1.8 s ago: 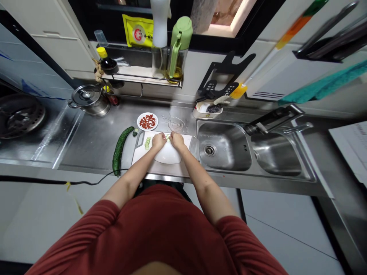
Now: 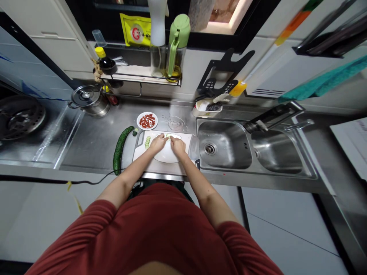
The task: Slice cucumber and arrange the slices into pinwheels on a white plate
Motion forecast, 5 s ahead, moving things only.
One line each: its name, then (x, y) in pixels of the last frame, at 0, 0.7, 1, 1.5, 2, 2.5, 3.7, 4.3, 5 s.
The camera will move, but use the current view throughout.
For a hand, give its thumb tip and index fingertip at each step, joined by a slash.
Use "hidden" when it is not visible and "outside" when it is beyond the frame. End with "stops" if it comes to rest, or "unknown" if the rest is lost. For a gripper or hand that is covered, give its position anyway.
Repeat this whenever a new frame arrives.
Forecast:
thin cucumber slice: hidden hidden hidden hidden hidden hidden (147, 146) (147, 146) (153, 138)
left hand: (165, 141)/(168, 139) (164, 142)/(168, 138) (165, 141)/(169, 139) (166, 141)/(168, 139) (166, 141)/(168, 139) (164, 139)/(167, 136) (144, 150)/(144, 148) (145, 149)/(144, 148) (152, 140)/(151, 138)
right hand: (172, 141)/(170, 137) (171, 143)/(170, 139) (171, 144)/(169, 139) (172, 143)/(171, 138) (172, 142)/(171, 138) (172, 141)/(171, 137) (167, 161)/(165, 159) (168, 161)/(166, 159) (173, 153)/(170, 151)

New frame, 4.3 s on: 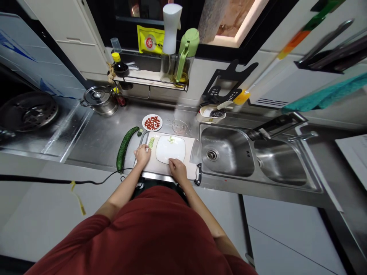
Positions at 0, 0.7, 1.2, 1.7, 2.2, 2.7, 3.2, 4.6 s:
thin cucumber slice: (150, 146) (158, 138) (170, 137) (173, 138) (174, 138) (174, 137) (174, 137) (178, 150)
left hand: (149, 149)/(148, 148) (157, 140)/(155, 138) (168, 138)/(166, 134) (170, 138)/(168, 138) (173, 139)/(172, 141) (173, 141)/(170, 136) (174, 141)/(169, 131) (175, 151)/(176, 147)
right hand: (171, 162)/(168, 160) (177, 153)/(174, 152) (177, 137)/(175, 137) (177, 136)/(176, 139) (176, 142)/(175, 141) (176, 142)/(175, 142) (175, 141)/(175, 143) (180, 151)/(181, 153)

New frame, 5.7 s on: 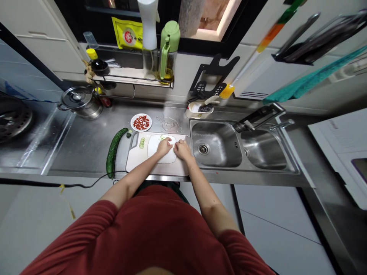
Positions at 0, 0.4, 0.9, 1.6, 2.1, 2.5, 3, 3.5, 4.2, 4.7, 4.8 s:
left hand: (171, 146)/(172, 141) (172, 147)/(173, 145) (172, 146)/(173, 145) (173, 146)/(173, 145) (173, 146)/(173, 145) (172, 146)/(173, 145) (168, 152)/(169, 150) (153, 154)/(154, 152) (141, 149)/(138, 147) stops
right hand: (175, 148)/(175, 148) (177, 149)/(178, 149) (175, 149)/(178, 150) (175, 149)/(178, 150) (175, 149)/(178, 150) (175, 149)/(178, 150) (178, 150)/(179, 152) (179, 152)/(179, 154) (179, 154)/(178, 156) stops

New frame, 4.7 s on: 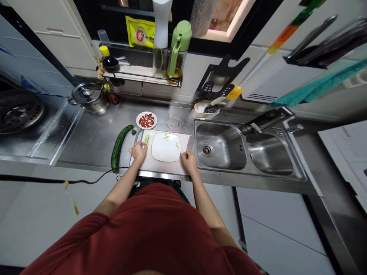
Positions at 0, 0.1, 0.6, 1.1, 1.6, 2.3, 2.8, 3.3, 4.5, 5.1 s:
thin cucumber slice: (146, 143) (146, 143) (149, 141) (164, 144) (164, 145) (165, 157) (165, 158) (165, 155) stops
left hand: (145, 145)/(144, 145) (145, 145)/(144, 145) (149, 142)/(147, 142) (163, 145)/(161, 142) (165, 146)/(163, 144) (165, 157)/(165, 155) (166, 159)/(165, 152) (167, 158)/(165, 148) (165, 155)/(166, 148) (167, 154)/(168, 149)
right hand: (184, 154)/(183, 156) (183, 154)/(183, 156) (181, 152)/(181, 155) (167, 145)/(166, 143) (168, 144)/(166, 146) (166, 159)/(165, 159) (167, 159)/(167, 160) (168, 156)/(167, 158) stops

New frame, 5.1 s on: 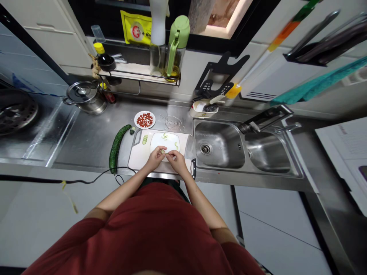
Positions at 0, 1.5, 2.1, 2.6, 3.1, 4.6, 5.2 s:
thin cucumber slice: (164, 152) (176, 144) stops
left hand: (166, 154)/(166, 149) (173, 146)/(174, 145) (174, 144)/(175, 143) (175, 143)/(174, 142) (175, 143)/(173, 142) (173, 145)/(174, 143) (172, 148)/(176, 147)
right hand: (168, 155)/(168, 156) (179, 145)/(180, 145) (181, 145)/(183, 145) (178, 147)/(181, 148) (178, 147)/(181, 148) (180, 145)/(181, 146) (181, 145)/(182, 146)

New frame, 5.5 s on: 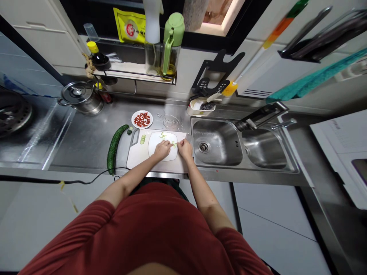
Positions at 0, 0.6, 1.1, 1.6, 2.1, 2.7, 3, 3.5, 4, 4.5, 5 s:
thin cucumber slice: (142, 142) (142, 142) (142, 142) (142, 142) (142, 142) (142, 142) (142, 142) (142, 142) (142, 141) (156, 142) (162, 144)
left hand: (169, 148)/(174, 145) (169, 147)/(174, 145) (169, 148)/(174, 146) (168, 148)/(173, 145) (169, 148)/(174, 146) (151, 146)/(154, 143) (138, 147)/(140, 143) (142, 143)/(139, 141) (141, 143)/(141, 142) (155, 141)/(154, 138) (162, 144)/(160, 138)
right hand: (179, 143)/(181, 144) (179, 143)/(181, 144) (178, 144)/(180, 144) (179, 142)/(181, 144) (178, 143)/(180, 145) (180, 148)/(180, 151) (174, 155)/(174, 156) (173, 156)/(172, 156) (173, 156)/(172, 156) (169, 143)/(168, 143) (165, 144)/(165, 145)

